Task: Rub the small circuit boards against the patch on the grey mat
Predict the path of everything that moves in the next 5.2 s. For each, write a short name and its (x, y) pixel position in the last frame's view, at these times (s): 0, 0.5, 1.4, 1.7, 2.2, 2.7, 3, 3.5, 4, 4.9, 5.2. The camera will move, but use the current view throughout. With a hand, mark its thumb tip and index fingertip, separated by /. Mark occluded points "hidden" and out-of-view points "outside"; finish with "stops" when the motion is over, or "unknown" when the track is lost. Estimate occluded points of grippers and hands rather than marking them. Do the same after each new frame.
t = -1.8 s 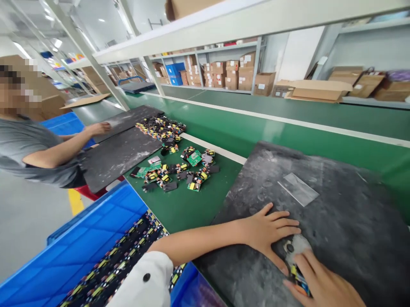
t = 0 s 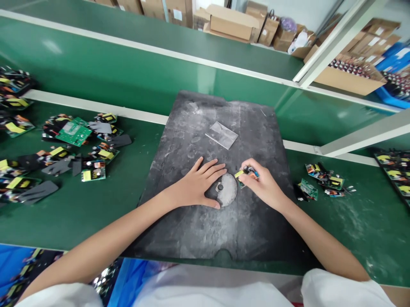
small circuit board with yellow transformer: (246, 173) (251, 172) (228, 194) (231, 186) (225, 199) (229, 191) (227, 198) (227, 198) (226, 200) (232, 187) (229, 202)
right hand: (238, 172)/(243, 171) (254, 156)/(246, 173) (220, 201)/(227, 190) (222, 196)/(230, 185) (219, 204)/(226, 192) (219, 199)/(228, 189) (218, 204)/(226, 194) (218, 203)/(226, 196) (220, 205)/(226, 196) (227, 196)/(230, 183) (223, 207)/(228, 193)

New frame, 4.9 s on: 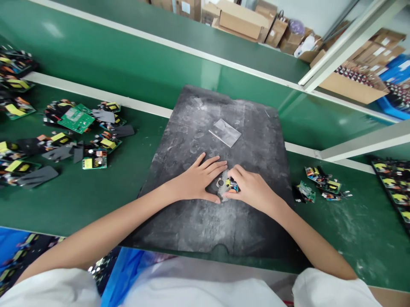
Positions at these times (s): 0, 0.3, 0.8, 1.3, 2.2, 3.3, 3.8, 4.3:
small circuit board with yellow transformer: (232, 184) (228, 199) (232, 180) (226, 199) (232, 184) (237, 177) (246, 169) (243, 173)
right hand: (226, 194)/(230, 180) (222, 203)/(228, 190) (223, 193)/(231, 182) (221, 205)/(227, 190) (224, 197)/(229, 186) (227, 183)/(236, 175) (253, 154)/(244, 171) (236, 175)/(239, 172)

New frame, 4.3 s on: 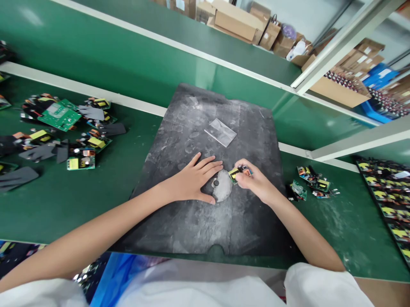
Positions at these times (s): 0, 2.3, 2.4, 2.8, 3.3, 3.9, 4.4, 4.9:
small circuit board with yellow transformer and black flap: hidden (221, 181) (214, 176) (218, 183) (233, 201) (244, 181) (227, 186) (226, 190)
left hand: (216, 205)/(224, 168) (220, 189)/(212, 195) (214, 184)/(215, 192) (214, 178)/(215, 198) (223, 187)/(223, 221) (226, 192)/(228, 195) (220, 207)/(223, 170) (217, 207)/(222, 169)

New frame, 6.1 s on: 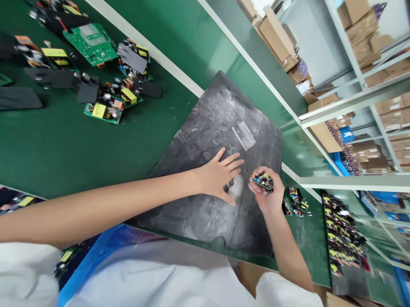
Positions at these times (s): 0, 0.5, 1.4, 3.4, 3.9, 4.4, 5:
small circuit board with yellow transformer and black flap: (263, 182) (249, 175) (250, 180) hidden hidden (311, 216) (311, 216)
green circuit board with black flap: (104, 109) (104, 109) (104, 109) (104, 94) (97, 103) (119, 135) (321, 205)
left hand: (237, 205)/(244, 171) (259, 191)/(261, 172) (257, 194)/(253, 176) (129, 106)/(115, 85) (116, 110)/(100, 83) (134, 160)/(149, 107) (348, 237)/(339, 156)
right hand: (268, 170)/(261, 175) (264, 162)/(250, 165) (257, 168)/(249, 170) unknown

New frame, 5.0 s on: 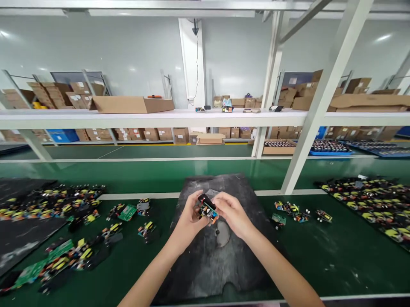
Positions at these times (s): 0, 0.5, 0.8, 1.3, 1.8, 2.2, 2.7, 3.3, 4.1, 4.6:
green circuit board with black flap: (208, 209) (222, 189) (218, 186) (217, 190) (224, 198) (223, 201) (220, 189) (221, 192) (247, 216) (240, 221)
left hand: (211, 213)/(202, 192) (224, 196)/(225, 188) (220, 192)/(216, 193) (221, 186)/(224, 192) (227, 190)/(236, 198) (227, 190)/(236, 197) (222, 188)/(229, 190) (220, 189)/(228, 193) (221, 231)/(222, 216) (225, 250)/(226, 222)
right hand: (216, 200)/(215, 205) (223, 181)/(219, 179) (226, 180)/(224, 178) (226, 179)/(226, 175) (221, 188)/(215, 189) (222, 203)/(215, 187) (221, 196)/(218, 180) (218, 193)/(220, 188) (246, 213)/(250, 211) (240, 221)/(241, 217)

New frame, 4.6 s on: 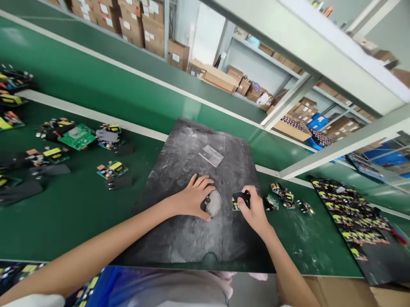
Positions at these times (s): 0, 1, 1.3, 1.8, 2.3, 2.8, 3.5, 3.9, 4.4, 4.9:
green circuit board with black flap: (241, 200) (213, 215) (212, 218) (219, 202) (218, 202) (216, 214) (217, 207) (215, 220) (214, 222) (218, 207)
right hand: (240, 199)/(242, 195) (214, 212)/(212, 205) (214, 212)/(211, 206) (217, 208)/(216, 202) (216, 210)/(215, 204) (215, 212)/(214, 206) (217, 210)/(215, 205) (216, 214)/(213, 209) (215, 214)/(213, 210) (218, 212)/(215, 207)

